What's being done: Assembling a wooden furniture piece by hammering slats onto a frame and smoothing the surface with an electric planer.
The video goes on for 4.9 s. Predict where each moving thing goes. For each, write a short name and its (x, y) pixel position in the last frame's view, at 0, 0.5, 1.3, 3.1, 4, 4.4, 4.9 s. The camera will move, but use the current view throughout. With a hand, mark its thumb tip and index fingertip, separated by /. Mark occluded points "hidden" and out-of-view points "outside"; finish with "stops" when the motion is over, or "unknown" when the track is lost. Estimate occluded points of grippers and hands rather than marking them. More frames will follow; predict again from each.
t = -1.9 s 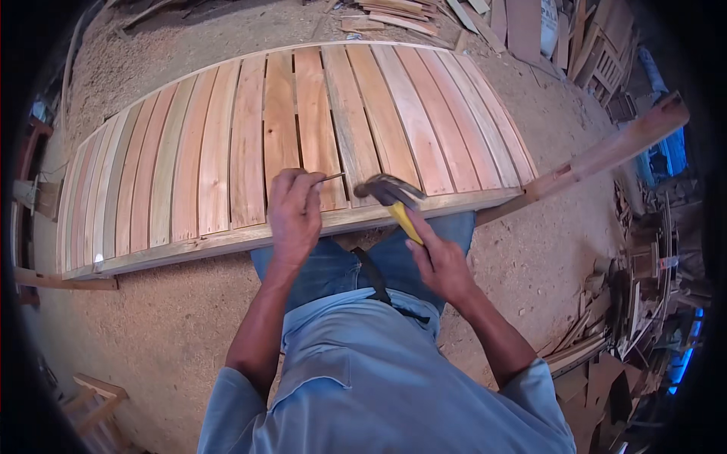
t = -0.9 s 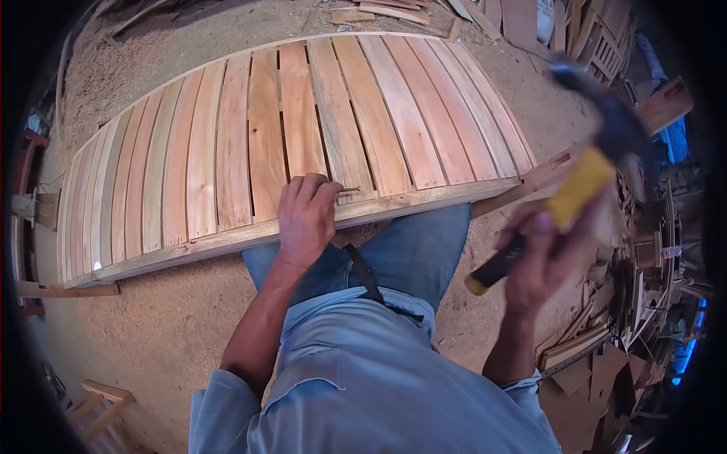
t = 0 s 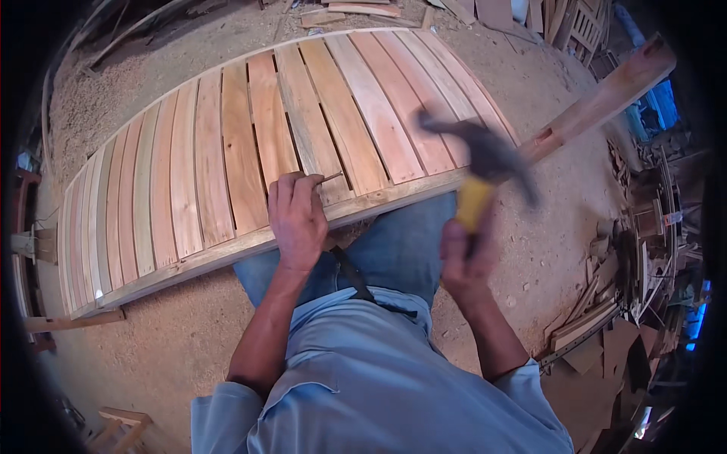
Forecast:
claw hammer with yellow and black handle: (474, 202) (619, 206) (647, 215) (341, 229) (395, 179) stops
large metal nail: (331, 177) (353, 192) (366, 187) (178, 218) (229, 245) (256, 257) (253, 254)
left hand: (318, 194)/(320, 183) (338, 199)/(344, 191) (351, 194)/(357, 186) (177, 233)/(171, 223) (225, 256)/(224, 248) (248, 270)/(247, 262) (243, 266)/(244, 259)
right hand: (456, 225)/(487, 182) (595, 211)/(635, 168) (652, 221)/(670, 178) (369, 232)/(358, 214) (336, 253)/(339, 235) (336, 238)/(338, 224) (294, 245)/(290, 234)

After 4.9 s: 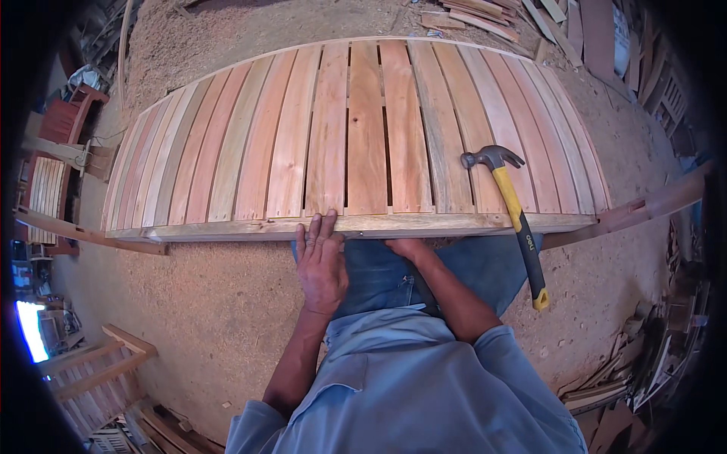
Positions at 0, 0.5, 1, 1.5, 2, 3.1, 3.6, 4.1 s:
claw hammer with yellow and black handle: (513, 210) (513, 210) (510, 205) (458, 181) (406, 234) (487, 192) (420, 239) (429, 229)
large metal nail: (351, 238) (344, 239) (348, 205) (350, 209) (352, 207) (355, 199) (301, 166) (302, 163)
left hand: (337, 248)/(341, 241) (328, 250)/(331, 240) (327, 213)/(334, 202) (331, 217)/(340, 208) (340, 217)/(346, 210) (336, 212)/(343, 202) (294, 181)/(289, 169) (285, 175)/(281, 166)
right hand: (377, 237)/(375, 225) (372, 241)/(373, 229) (516, 235)/(528, 214) (452, 209)/(457, 173) (435, 251)/(434, 214) (482, 220)/(513, 165) (427, 255)/(416, 212) (432, 235)/(422, 197)

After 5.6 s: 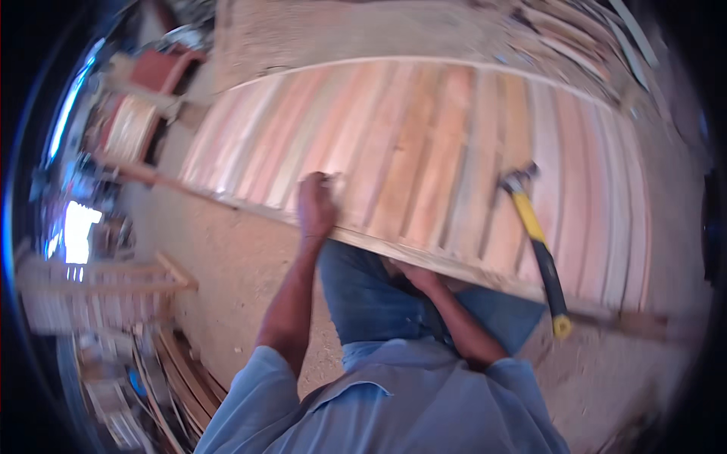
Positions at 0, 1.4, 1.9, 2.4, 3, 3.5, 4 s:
large metal nail: (334, 176) (352, 175) (342, 176) (338, 179) hidden hidden hidden
short loose wooden plank: hidden (402, 271) (452, 225) (502, 180) stops
left hand: (325, 184)/(325, 177) (343, 187)/(343, 179) (335, 184)/(335, 177) (332, 187)/(331, 181) (338, 261)/(335, 252) outside unknown
right hand: (397, 260)/(400, 246) (410, 285)/(406, 269) (440, 232)/(455, 215) (539, 156)/(545, 150) (516, 174)/(534, 160) (495, 435)/(504, 406) outside

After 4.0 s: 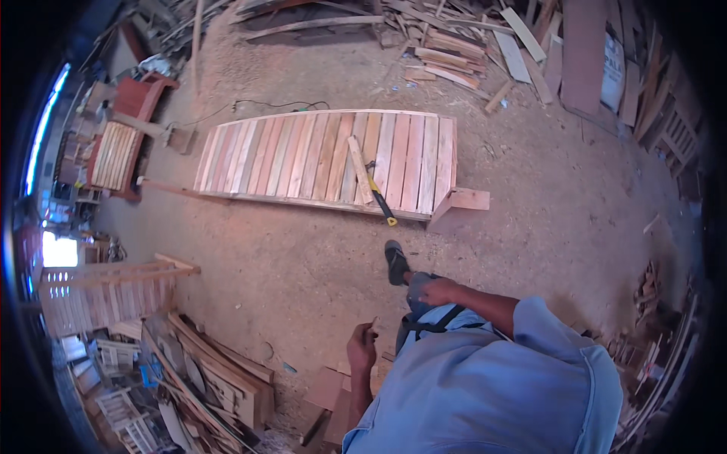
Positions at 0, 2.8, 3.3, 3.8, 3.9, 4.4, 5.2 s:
left hand: (371, 330)/(372, 327) outside (327, 38)/(327, 46) (373, 38)/(378, 44) (361, 47)/(366, 54) (318, 134)/(312, 149) (303, 192)/(306, 209)
right hand: (419, 306)/(418, 294) (373, 4)/(374, 7) outside (310, 27)/(307, 28) (305, 37)/(302, 40) (309, 81)/(307, 87) (298, 116)/(302, 122)

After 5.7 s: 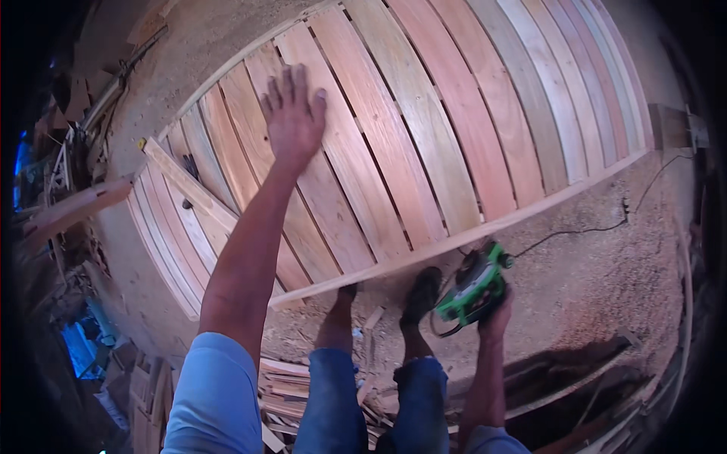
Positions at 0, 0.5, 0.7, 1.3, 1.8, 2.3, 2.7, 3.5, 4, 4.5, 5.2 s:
green electric planer: (474, 287) (467, 327) (460, 320) (450, 334) (470, 311) (488, 312) (501, 213) (496, 214) (500, 211) (495, 220) (415, 287)
left hand: (324, 95)/(297, 68) (398, 287)/(404, 252) (392, 263)/(389, 226) (416, 174)/(373, 137) (415, 175)/(383, 136) (410, 176)/(380, 141) (414, 184)/(387, 147) (353, 61)/(307, 41) (357, 56)/(311, 34) (432, 277)/(407, 237) (304, 177)/(262, 170)
right hand: (513, 285)/(495, 285) (469, 351)/(473, 341) (458, 348)/(463, 343) (443, 350)/(445, 349) (465, 333)/(463, 333) (485, 330)/(485, 329) (505, 240)/(504, 244) (512, 249)/(519, 248) (518, 239)/(520, 242) (512, 223)/(507, 232) (409, 321)/(428, 314)

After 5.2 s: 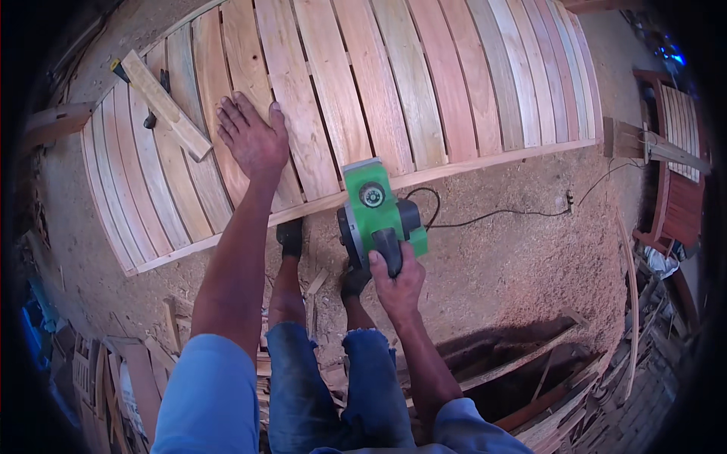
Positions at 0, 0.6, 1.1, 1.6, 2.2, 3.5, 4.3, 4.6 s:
green electric planer: (378, 218) (364, 183) (343, 107) (327, 42) outside (332, 63) outside outside
right hand: (373, 253)/(390, 249) (357, 214)/(375, 214) (330, 126)/(354, 137) (312, 45)/(337, 66) outside (317, 80)/(340, 94) outside outside

